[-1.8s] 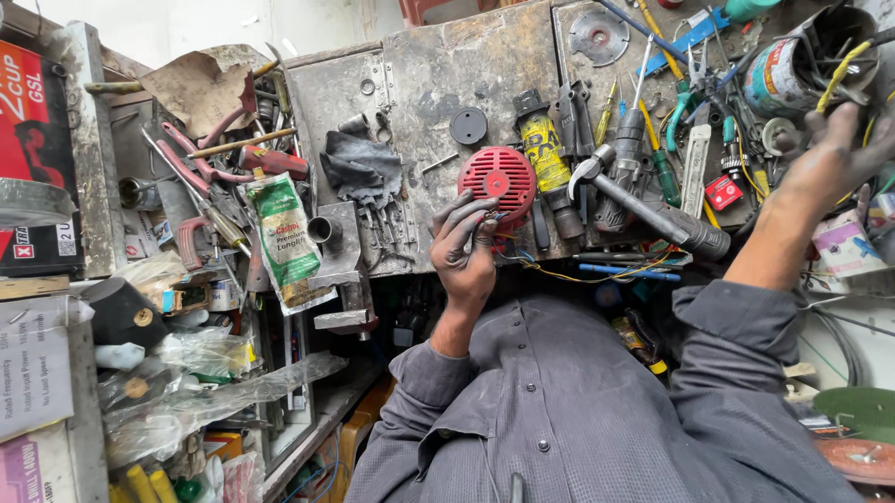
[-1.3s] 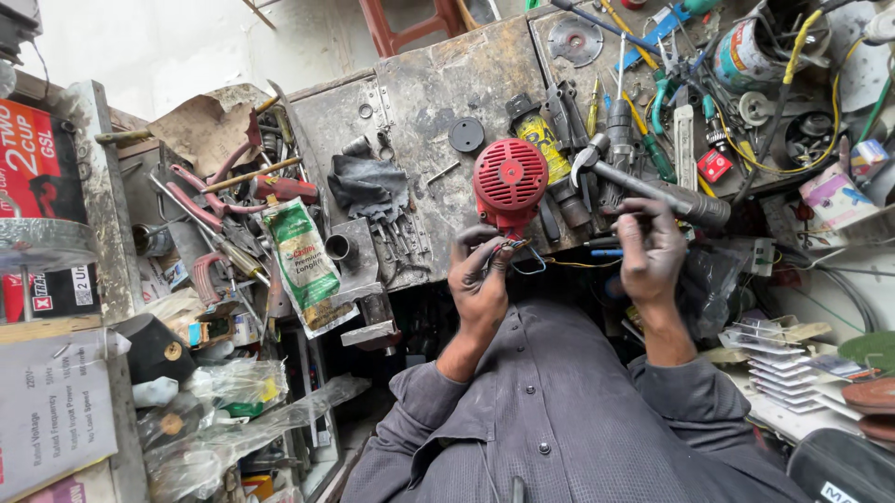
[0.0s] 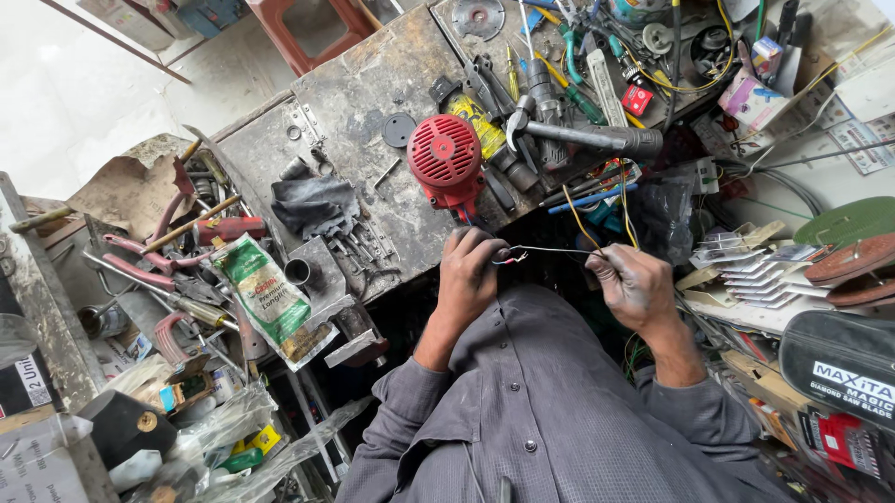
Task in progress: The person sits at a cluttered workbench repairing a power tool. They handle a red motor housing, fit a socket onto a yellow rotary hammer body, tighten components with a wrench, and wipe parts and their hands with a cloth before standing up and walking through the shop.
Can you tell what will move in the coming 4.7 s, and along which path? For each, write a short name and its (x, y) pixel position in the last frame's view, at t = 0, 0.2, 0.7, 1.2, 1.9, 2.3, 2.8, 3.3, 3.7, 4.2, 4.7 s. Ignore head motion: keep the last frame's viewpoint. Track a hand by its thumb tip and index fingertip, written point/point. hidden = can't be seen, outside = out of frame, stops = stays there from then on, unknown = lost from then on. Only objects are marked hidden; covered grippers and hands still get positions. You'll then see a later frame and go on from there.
red motor housing with grey gearbox: (445, 154) (445, 154) (445, 154) (456, 143) (426, 188) (429, 196) (441, 197) (463, 226) (470, 225) (461, 234) (449, 218)
yellow wire lead: (601, 240) (659, 225) (635, 252) (605, 259) (613, 254) (611, 246) (618, 191) stops
left hand: (500, 256)/(505, 245) (488, 249)/(492, 238) (492, 318)/(482, 219) (500, 159)/(454, 103) (442, 208)/(396, 170) (448, 221)/(401, 185) (478, 242)/(441, 201) (481, 289)/(465, 266) (469, 283)/(405, 257) (482, 246)/(451, 209) (481, 241)/(463, 213)
right hand: (590, 260)/(599, 261) (694, 223)/(685, 231) (702, 246)/(681, 245) (644, 292)/(615, 309) (668, 303)/(636, 330) (630, 296)/(618, 319) (497, 170)/(488, 168) (487, 167)/(445, 184) (497, 207)/(493, 148) (459, 257)/(454, 185) (434, 242)/(441, 171)

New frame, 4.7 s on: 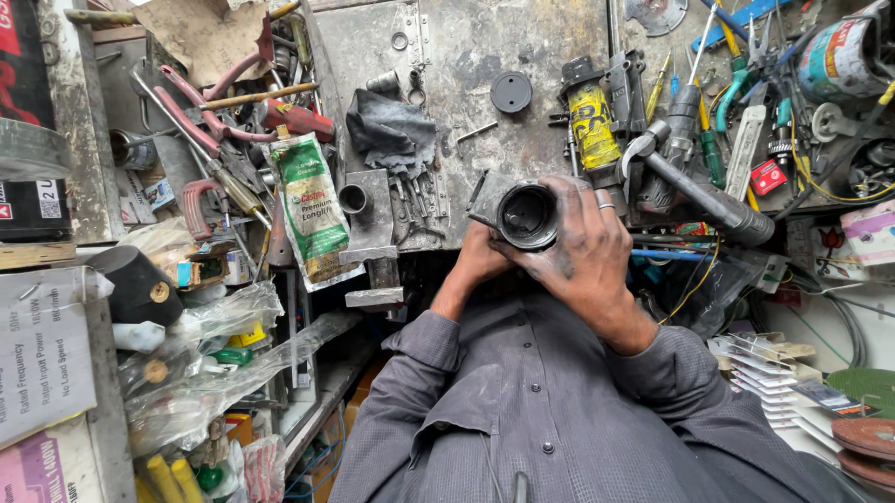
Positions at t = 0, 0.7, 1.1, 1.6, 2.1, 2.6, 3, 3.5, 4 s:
red motor housing with grey gearbox: (515, 214) (518, 203) (520, 189) (521, 187) (508, 201) (497, 219) (491, 213) (468, 173) (457, 147)
left hand: (528, 244)/(524, 209) (531, 240)/(527, 197) (490, 220)/(479, 176) (538, 229)/(487, 137) (503, 244)/(471, 140) (470, 263)/(474, 165) (480, 247)/(466, 156) (466, 145)/(423, 93) (440, 75)/(403, 100)
right hand: (500, 245)/(545, 180) (526, 205)/(538, 148) (552, 177)/(545, 152) (538, 239)/(543, 192) (551, 238)/(538, 224) (609, 236)/(606, 225) (588, 231)/(590, 217) (595, 215)/(617, 191) (586, 203)/(621, 185)

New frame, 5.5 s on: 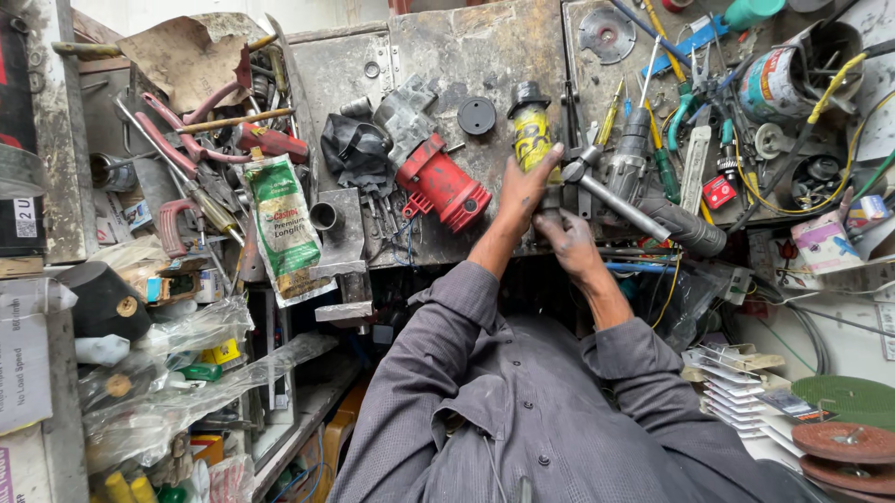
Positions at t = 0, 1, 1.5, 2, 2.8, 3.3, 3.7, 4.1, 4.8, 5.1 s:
yellow rotary hammer barrel: (533, 144) (513, 305) (504, 308) (497, 301) (490, 304) stops
metal piston with connecting rod: hidden hidden hidden hidden (553, 303) (547, 277) (551, 267) (559, 265) stops
claw hammer: (608, 196) (581, 210) stops
left hand: (556, 151)/(534, 154) (527, 322)/(515, 282) (512, 319)/(502, 284) (502, 316)/(494, 277) (493, 322)/(489, 281) (493, 325)/(486, 283) (494, 329)/(485, 288) stops
right hand: (539, 218)/(533, 218) (600, 247)/(600, 236) (584, 297)/(579, 275) (541, 327)/(547, 295) (549, 324)/(556, 301) (561, 286)/(566, 267) (569, 262)/(568, 263) (579, 252)/(579, 253) (577, 242)/(576, 245) (586, 241)/(587, 245)

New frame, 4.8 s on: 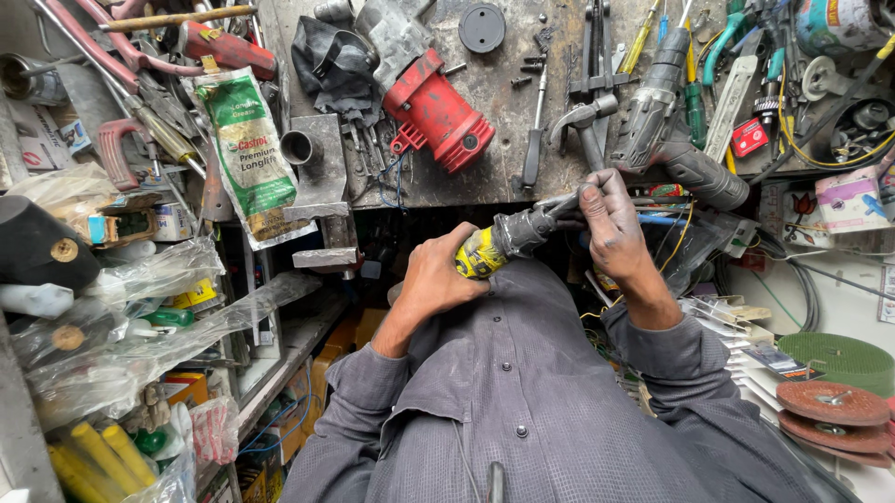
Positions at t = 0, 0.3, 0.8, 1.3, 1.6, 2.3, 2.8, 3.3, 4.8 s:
yellow rotary hammer barrel: (484, 250) (484, 252) (490, 253) (488, 252) (486, 252) (479, 256) (479, 258) (479, 263) (460, 294)
metal piston with connecting rod: (562, 208) (567, 206) (577, 208) (579, 210) (578, 207) (574, 212) (570, 213) (568, 220) (591, 217)
left hand: (486, 280)/(478, 237) (486, 282)/(477, 239) (490, 284)/(486, 240) (493, 284)/(483, 242) (490, 284)/(482, 241) (485, 286)/(478, 243) (486, 287)/(479, 246) (486, 292)/(478, 250) (481, 298)/(466, 265)
right hand: (585, 188)/(583, 191) (595, 187)/(596, 191) (621, 179)/(610, 180) (616, 187)/(607, 177) (563, 227)/(596, 177) (560, 231)/(595, 189) (561, 229)/(592, 191) (550, 243)/(590, 197) (576, 237)/(616, 193)

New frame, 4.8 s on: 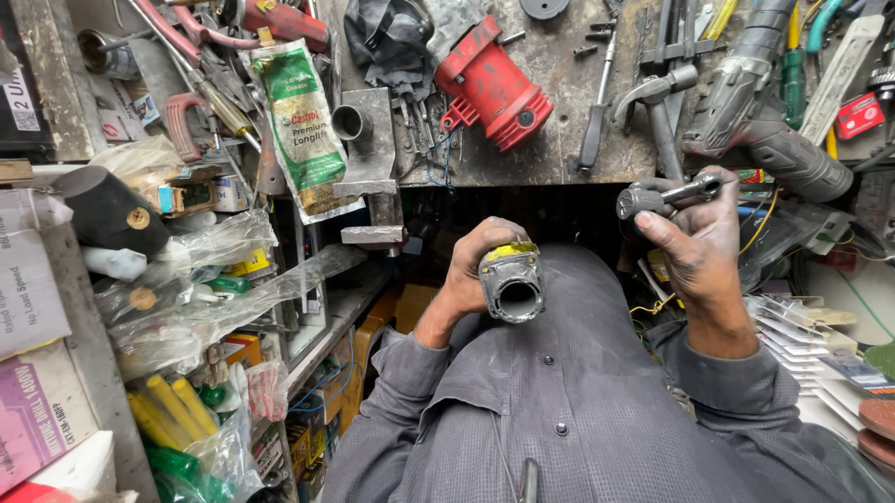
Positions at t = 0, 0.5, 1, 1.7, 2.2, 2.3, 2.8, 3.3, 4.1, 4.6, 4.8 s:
yellow rotary hammer barrel: (510, 272) (506, 254) (485, 258) (482, 256) (490, 246) (495, 241) (526, 205) (584, 135) (599, 68) (595, 82) (595, 82)
metal piston with connecting rod: (663, 198) (643, 179) (598, 169) (590, 190) (597, 184) (604, 181) (633, 178) (682, 168) (709, 172) (669, 170) (622, 185)
left hand: (532, 278)/(519, 243) (527, 267)/(509, 233) (512, 270)/(488, 237) (506, 274)/(490, 236) (512, 267)/(498, 228) (516, 261)/(503, 221) (545, 227)/(526, 195) (600, 167)/(564, 119) (620, 107)/(573, 70) (630, 179)/(630, 133) (605, 213)/(607, 175)
right hand: (643, 220)/(695, 172) (620, 197)/(672, 159) (579, 192)/(622, 147) (572, 210)/(623, 174) (579, 207)/(632, 162) (583, 206)/(636, 161) (611, 202)/(663, 162) (657, 188)/(711, 153) (684, 194)/(745, 154) (660, 189)/(697, 153) (647, 185)/(656, 166)

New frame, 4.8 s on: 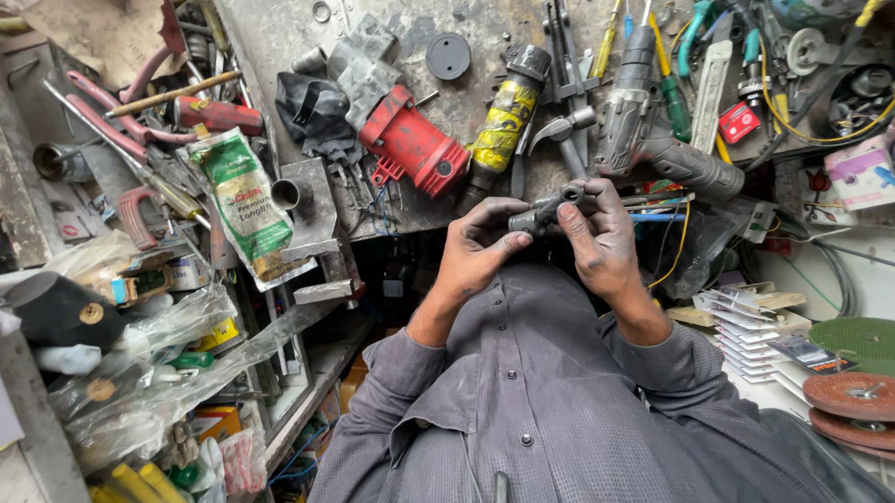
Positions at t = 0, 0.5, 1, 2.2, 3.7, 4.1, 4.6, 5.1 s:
metal piston with connecting rod: (541, 212) (517, 223) (507, 223) (486, 224) (524, 221) (517, 209) (511, 210) (501, 217)
left hand: (530, 239)/(527, 205) (495, 250)/(493, 218) (484, 244)/(478, 215) (468, 240)/(461, 217) (531, 231)/(535, 219) (507, 206)/(518, 206) (501, 198)/(516, 207) (486, 193)/(510, 204)
right hand: (561, 209)/(567, 191) (546, 211)/(548, 202) (544, 216)/(543, 210) (519, 228)/(522, 218) (542, 206)/(550, 214) (538, 209)/(541, 200) (518, 235)/(523, 220) (533, 229)/(536, 223)

